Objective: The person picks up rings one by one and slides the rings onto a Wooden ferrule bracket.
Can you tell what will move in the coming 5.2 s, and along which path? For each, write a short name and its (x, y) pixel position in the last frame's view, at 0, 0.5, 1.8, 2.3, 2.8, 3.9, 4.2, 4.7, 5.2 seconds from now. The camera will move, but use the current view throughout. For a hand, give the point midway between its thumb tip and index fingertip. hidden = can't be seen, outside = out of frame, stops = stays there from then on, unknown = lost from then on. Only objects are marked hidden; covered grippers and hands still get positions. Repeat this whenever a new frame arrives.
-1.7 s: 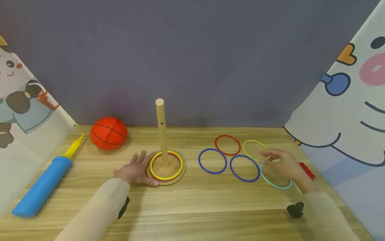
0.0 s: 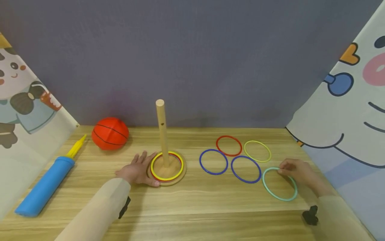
light turquoise ring: (280, 184) (280, 177) (216, 148) (179, 127) (168, 102) (167, 154) (167, 160) (167, 165) (167, 165)
right hand: (282, 172) (285, 162) (223, 128) (187, 103) (183, 87) (174, 140) (175, 147) (173, 151) (173, 153)

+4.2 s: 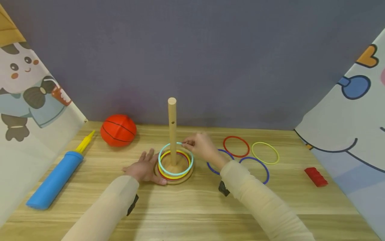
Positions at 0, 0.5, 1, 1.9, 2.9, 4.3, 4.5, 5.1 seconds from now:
right hand: (183, 146) (181, 150) (181, 152) (179, 153) (181, 154) (224, 152) (238, 152) (256, 157)

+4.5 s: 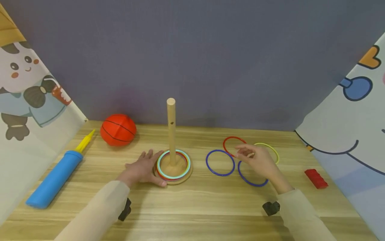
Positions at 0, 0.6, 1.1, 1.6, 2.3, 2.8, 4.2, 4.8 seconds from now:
blue ring: (253, 172) (253, 172) (253, 172) (254, 172) (254, 173) (252, 173) (205, 130) (179, 108)
right hand: (237, 153) (255, 158) (267, 166) (266, 170) (265, 168) (262, 162) (219, 111) (196, 93)

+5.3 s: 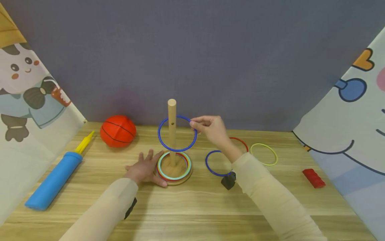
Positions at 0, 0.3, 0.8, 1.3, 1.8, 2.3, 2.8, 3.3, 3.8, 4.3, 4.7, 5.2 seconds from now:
blue ring: (177, 133) (176, 147) (175, 161) (174, 165) stops
blue ring: (220, 163) (220, 163) (220, 163) (220, 163) (220, 163) (220, 163) (220, 163) (220, 163) (220, 166) (221, 174) stops
right hand: (192, 123) (190, 138) (187, 152) (185, 155) (186, 156) (203, 155) (220, 152) (222, 153) (222, 157) (224, 163) stops

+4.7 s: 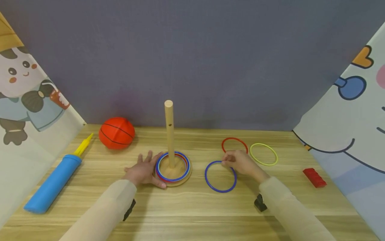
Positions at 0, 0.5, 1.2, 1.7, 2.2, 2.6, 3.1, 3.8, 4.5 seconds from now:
blue ring: (221, 177) (220, 175) (217, 161) (207, 145) (188, 126) (176, 111) (178, 128) (174, 159) (173, 164)
right hand: (225, 165) (225, 162) (223, 146) (216, 126) (198, 104) (188, 93) (187, 113) (180, 146) (178, 151)

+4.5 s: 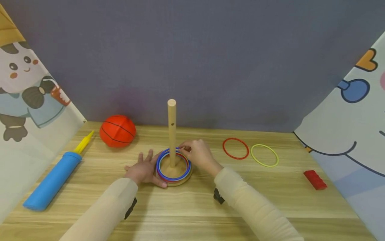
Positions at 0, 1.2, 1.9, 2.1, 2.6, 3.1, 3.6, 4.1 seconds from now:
red ring: (236, 149) (236, 149) (236, 149) (236, 149) (236, 149) (236, 148) (234, 156) (233, 164)
right hand: (179, 151) (186, 155) (219, 148) (228, 147) (239, 143) (238, 141) (237, 148) (237, 155)

